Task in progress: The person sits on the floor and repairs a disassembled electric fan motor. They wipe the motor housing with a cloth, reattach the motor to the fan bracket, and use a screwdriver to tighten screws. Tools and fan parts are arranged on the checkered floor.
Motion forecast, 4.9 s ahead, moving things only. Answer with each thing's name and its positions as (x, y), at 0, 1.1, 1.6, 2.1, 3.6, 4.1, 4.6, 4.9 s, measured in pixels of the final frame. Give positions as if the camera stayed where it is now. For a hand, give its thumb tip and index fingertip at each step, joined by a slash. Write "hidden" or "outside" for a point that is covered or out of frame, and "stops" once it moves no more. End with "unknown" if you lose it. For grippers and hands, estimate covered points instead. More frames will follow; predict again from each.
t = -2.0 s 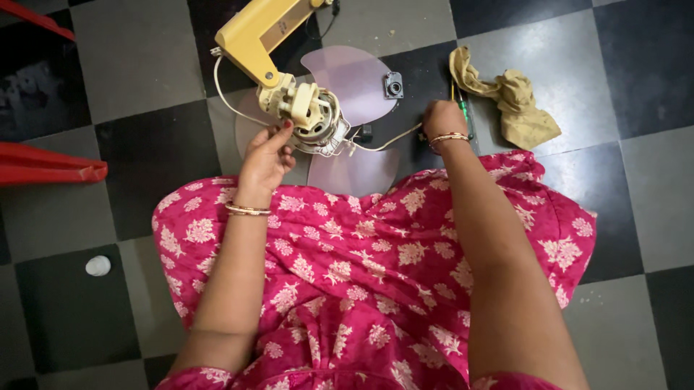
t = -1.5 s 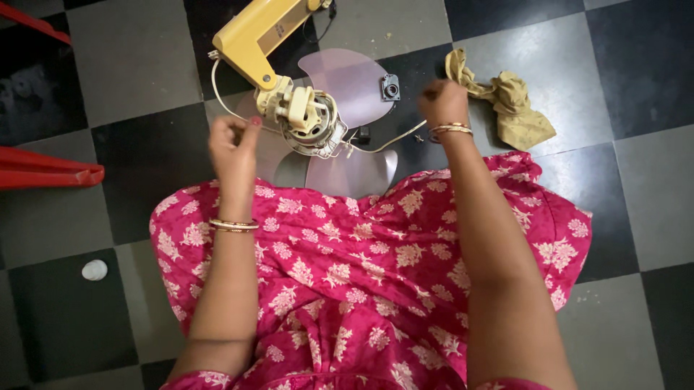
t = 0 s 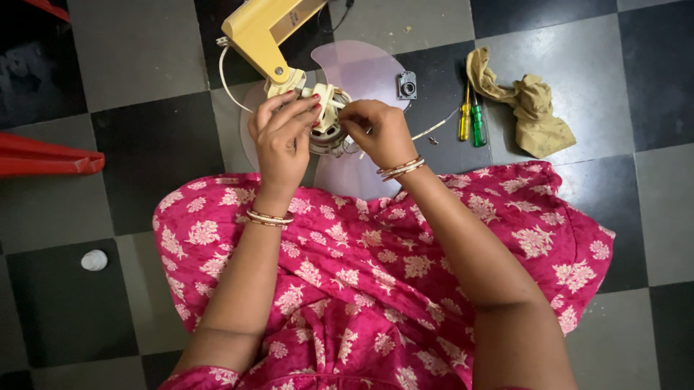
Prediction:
khaki cloth: (530, 106) (530, 106) (541, 106) (536, 90) (569, 115) stops
fan motor with yellow bracket: (314, 102) (323, 110) (327, 110) (338, 107) (333, 106) (331, 105) stops
right hand: (344, 124)/(344, 114) (436, 138)/(452, 130) (502, 99)/(509, 96) (540, 83)/(558, 74) (389, 95)/(390, 86) (350, 120)/(353, 110) (345, 127)/(344, 118) (348, 126)/(341, 118)

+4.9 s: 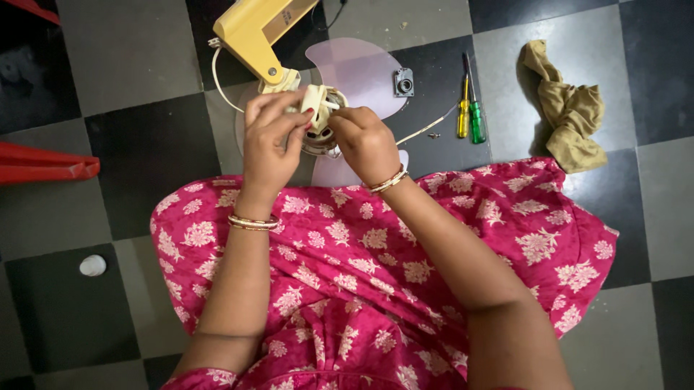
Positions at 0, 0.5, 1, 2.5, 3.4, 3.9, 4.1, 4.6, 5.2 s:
green-handled screwdriver: (475, 108) (475, 108) (475, 108) (496, 64) (331, 91) (319, 92) (310, 99) hidden hidden
fan motor with yellow bracket: (313, 105) (317, 110) (321, 117) (312, 123) (293, 117) (282, 116) (279, 114) (270, 116) (272, 117)
left hand: (304, 125)/(311, 116) (313, 133)/(315, 90) (305, 132)/(320, 94) (284, 125)/(321, 92) (288, 122)/(278, 107) (312, 122)/(305, 113) stops
right hand: (338, 127)/(331, 119) (330, 135)/(329, 129) (369, 114)/(361, 101) (473, 63)/(480, 58) (309, 108)/(328, 94) (297, 110)/(314, 95) (300, 111)/(294, 90) (281, 101)/(309, 82) (299, 119)/(286, 82)

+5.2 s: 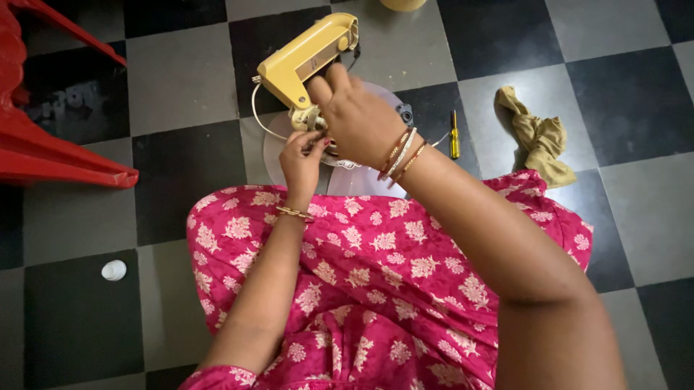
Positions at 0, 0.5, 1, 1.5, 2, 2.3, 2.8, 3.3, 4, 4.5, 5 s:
fan motor with yellow bracket: (307, 119) (305, 118) (306, 118) (297, 117) (292, 116) (298, 122) (296, 110) (281, 86) (294, 105) (320, 117) (331, 119)
left hand: (325, 138)/(320, 133) (325, 139)/(319, 133) (325, 139)/(318, 131) (313, 140)/(298, 136) (314, 138)/(300, 134) (315, 136)/(303, 132) (319, 133)/(320, 126) (313, 129)/(310, 122) (314, 132)/(315, 127) (316, 143)/(316, 130) (313, 130)/(310, 129)
right hand: (328, 122)/(322, 91) (318, 114)/(306, 64) (319, 119)/(314, 73) (306, 127)/(296, 87) (299, 110)/(291, 93) (291, 112)/(316, 93) (325, 126)/(324, 108) (312, 123)/(304, 114) (318, 129)/(317, 122) (344, 105)/(334, 101) (436, 171)/(441, 163)

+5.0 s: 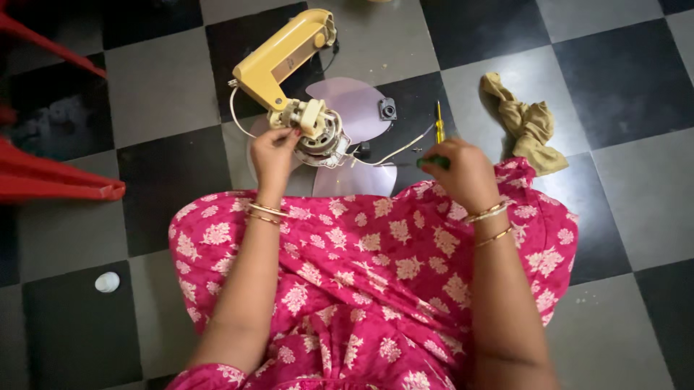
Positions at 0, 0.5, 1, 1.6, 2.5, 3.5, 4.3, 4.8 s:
green-handled screwdriver: (430, 163) (425, 167) (428, 170) (425, 170) (422, 142) hidden hidden hidden
fan motor with yellow bracket: (308, 119) (307, 118) (308, 119) (308, 118) (311, 120) (286, 124) (270, 102) (272, 102)
left hand: (298, 131)/(295, 129) (295, 133)/(294, 137) (298, 133)/(296, 136) (299, 135)/(296, 137) (301, 141)/(301, 135) (307, 144)/(304, 136) (301, 145)/(297, 139) (301, 143)/(295, 136)
right hand: (420, 165)/(425, 156) (420, 172)/(423, 161) (421, 174)/(422, 166) (420, 174)/(422, 168) (409, 147)/(415, 134) (305, 134)/(300, 115) (285, 142)/(289, 136) (285, 146)/(288, 144)

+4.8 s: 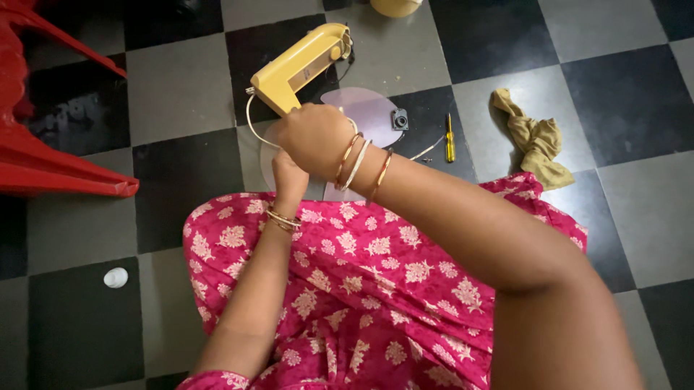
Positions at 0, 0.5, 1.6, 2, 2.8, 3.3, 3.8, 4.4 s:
green-handled screwdriver: hidden hidden (471, 129) (451, 118) (459, 136) stops
yellow-handled screwdriver: (449, 140) (449, 140) (449, 140) (449, 140) (332, 128) (323, 133) (319, 132) (316, 129)
fan motor with yellow bracket: (284, 105) (274, 101) (319, 120) (322, 119) (316, 120) (303, 125) stops
right hand: (298, 145)/(301, 144) (307, 128)/(301, 118) (470, 144)/(490, 143) (458, 139)/(465, 136) (344, 126)/(342, 115) (327, 124)/(321, 118) stops

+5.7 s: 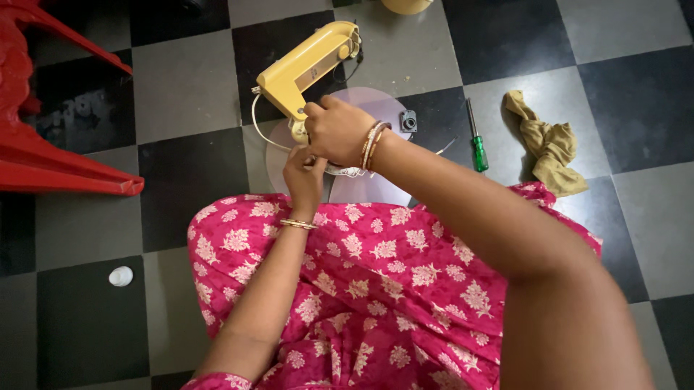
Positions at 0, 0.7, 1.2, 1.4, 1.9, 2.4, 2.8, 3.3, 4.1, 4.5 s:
yellow-handled screwdriver: hidden hidden hidden hidden hidden hidden hidden (508, 131) (375, 149) (373, 155)
fan motor with yellow bracket: (300, 130) (299, 134) (299, 130) (303, 130) (295, 133) (302, 129) (312, 133) (332, 141) (332, 144) (336, 149)
left hand: (325, 155)/(320, 155) (324, 156)/(321, 155) (321, 160)/(317, 156) (320, 159)/(318, 154) (320, 162)/(316, 157) (320, 162)/(319, 156) (325, 162)/(322, 152) (354, 178)/(351, 155) (344, 197)/(345, 156) (344, 206)/(351, 162)
right hand: (328, 153)/(335, 149) (317, 140)/(319, 130) (322, 154)/(327, 143) (323, 152)/(327, 150) (317, 159)/(325, 153) (321, 150)/(327, 147) (327, 145)/(340, 138) (498, 146)/(509, 138) (382, 156)/(380, 151) (382, 160)/(380, 154)

